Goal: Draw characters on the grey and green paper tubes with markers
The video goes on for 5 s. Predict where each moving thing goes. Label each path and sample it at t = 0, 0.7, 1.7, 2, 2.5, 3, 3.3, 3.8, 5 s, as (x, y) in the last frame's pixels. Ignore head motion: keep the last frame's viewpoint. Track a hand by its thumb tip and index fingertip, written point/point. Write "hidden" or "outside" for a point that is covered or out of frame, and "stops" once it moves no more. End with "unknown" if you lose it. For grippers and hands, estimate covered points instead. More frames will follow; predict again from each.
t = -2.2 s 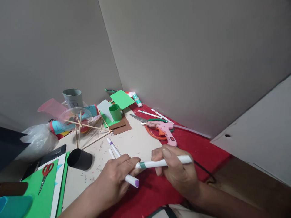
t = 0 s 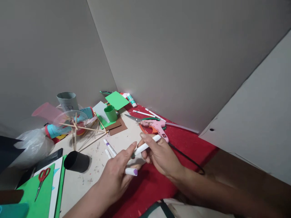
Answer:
white marker with green band: (147, 145) (158, 121) stops
white marker with purple band: (129, 171) (96, 174) (116, 150) (117, 153) (115, 162) (114, 163) (111, 164) (112, 166) (118, 160)
black paper tube: (77, 162) (77, 162) (80, 165) (81, 165) (90, 176) (101, 178) (102, 177) (102, 177) (102, 173)
left hand: (135, 166)/(137, 144) (84, 149)/(105, 143) (85, 169)/(60, 160) (84, 169)/(67, 159) (74, 179)/(95, 169) (88, 188)/(102, 169) (84, 175)/(103, 166) (95, 189)/(103, 166) (101, 191)/(100, 166)
right hand: (143, 132)/(141, 147) (143, 130)/(137, 130) (100, 154)/(103, 150) (103, 157)/(105, 150) (103, 162)/(101, 154) (102, 163)/(102, 156) (101, 165)/(97, 157) (100, 167)/(98, 162) (107, 161)/(106, 152)

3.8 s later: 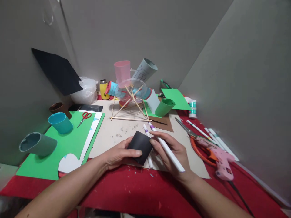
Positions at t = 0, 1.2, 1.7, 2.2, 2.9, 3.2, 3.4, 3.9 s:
white marker with purple band: (166, 148) (184, 149) (184, 161) (173, 162) (182, 165) (183, 165) (180, 163) (181, 149)
black paper tube: (139, 148) (138, 145) (136, 142) (138, 144) (137, 143) (136, 142) (136, 142) (133, 140)
left hand: (143, 153)/(145, 140) (146, 159)/(140, 138) (144, 154)/(139, 137) (145, 156)/(140, 138) (145, 154)/(140, 137) (142, 149)/(140, 137) (142, 149)/(141, 138) (136, 148)/(135, 133)
right hand: (151, 141)/(148, 135) (168, 142)/(164, 133) (161, 152)/(161, 149) (155, 151)/(152, 150) (160, 154)/(158, 151) (166, 156)/(160, 151) (164, 155)/(160, 148) (167, 144)/(165, 135)

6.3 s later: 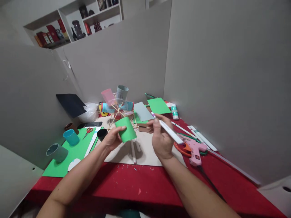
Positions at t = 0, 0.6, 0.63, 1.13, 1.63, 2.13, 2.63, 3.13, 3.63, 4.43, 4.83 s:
white marker with purple band: (167, 128) (139, 141) (141, 142) (168, 123) (181, 120) (136, 146) (134, 136) (131, 150) (129, 150) (132, 151) (135, 148)
green paper tube: (126, 130) (119, 144) (121, 144) (123, 139) (121, 140) (125, 151) (126, 143) (123, 140) stops
pair of white markers: (135, 149) (139, 145) (141, 146) (163, 118) (179, 128) (177, 129) stops
left hand: (127, 127)/(128, 124) (124, 143)/(121, 136) (125, 145)/(121, 136) (128, 146)/(122, 132) (126, 141)/(123, 134) (133, 153)/(132, 142) (131, 150)/(128, 137) (128, 147)/(123, 137) stops
right hand: (155, 119)/(152, 116) (135, 147)/(136, 138) (136, 147)/(136, 139) (159, 124)/(162, 119) (177, 111)/(179, 108) (126, 146)/(126, 140) (124, 133)/(125, 127) (125, 145)/(120, 141) (122, 144)/(119, 144) (125, 144)/(122, 142) (127, 143)/(126, 143)

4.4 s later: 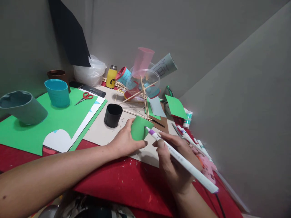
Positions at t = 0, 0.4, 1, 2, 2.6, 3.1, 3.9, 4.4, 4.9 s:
white marker with purple band: (180, 159) (187, 156) (183, 143) (181, 169) (185, 154) (185, 138) (188, 139) (164, 165) (154, 187)
green paper tube: (140, 128) (139, 127) (139, 127) (140, 129) (139, 128) (147, 126) stops
left hand: (148, 143)/(139, 123) (146, 141)/(138, 123) (143, 140)/(137, 118) (144, 141)/(136, 115) (144, 140)/(135, 115) (147, 142)/(146, 116) (151, 140)/(153, 143) (166, 142)/(164, 137) (152, 110)/(139, 123)
right hand: (159, 141)/(157, 136) (164, 140)/(160, 139) (168, 134)/(164, 143) (152, 152)/(149, 157) (161, 144)/(157, 149) (181, 128)/(175, 142) (182, 128)/(174, 140) (151, 159)/(161, 173) (138, 187)/(160, 194)

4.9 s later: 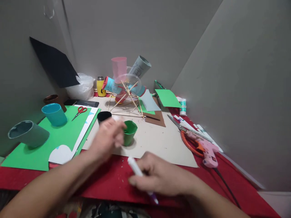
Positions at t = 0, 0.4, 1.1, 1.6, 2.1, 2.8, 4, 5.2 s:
white marker with purple band: (142, 179) (150, 160) (167, 146) (160, 163) (157, 162) (169, 151) (163, 138) (134, 141)
small white marker cap: hidden (109, 117) (123, 127) (125, 134) (124, 133) (123, 132) hidden hidden
left hand: (124, 114)/(119, 126) (115, 109)/(121, 121) (129, 125)/(140, 131) (129, 129)/(142, 135) (129, 133)/(139, 139) (126, 136)/(135, 139) (139, 146)/(139, 142) (131, 134)/(136, 142)
right hand: (127, 182)/(149, 185) (140, 149)/(149, 164) (164, 140)/(156, 144) (151, 158)/(144, 151) (150, 156)/(140, 151) (162, 150)/(155, 145) (163, 132)/(155, 136) (142, 136)/(151, 158)

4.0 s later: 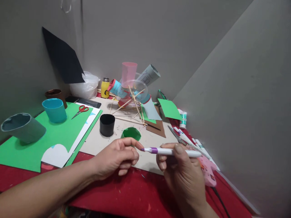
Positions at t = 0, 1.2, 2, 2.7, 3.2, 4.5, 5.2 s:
white marker with purple band: (172, 152) (140, 151) (145, 153) (199, 172) (168, 146) (173, 169) (177, 181)
left hand: (145, 156)/(143, 152) (140, 143)/(142, 152) (139, 136)/(144, 148) (156, 168)/(153, 173) (140, 170)/(148, 173) (134, 174)/(136, 181) (139, 168)/(140, 177)
right hand: (173, 145)/(162, 148) (149, 146)/(154, 171) (146, 158)/(143, 160) (185, 166)/(183, 162) (162, 142)/(163, 151) (168, 163)/(167, 167) (173, 174)/(171, 174)

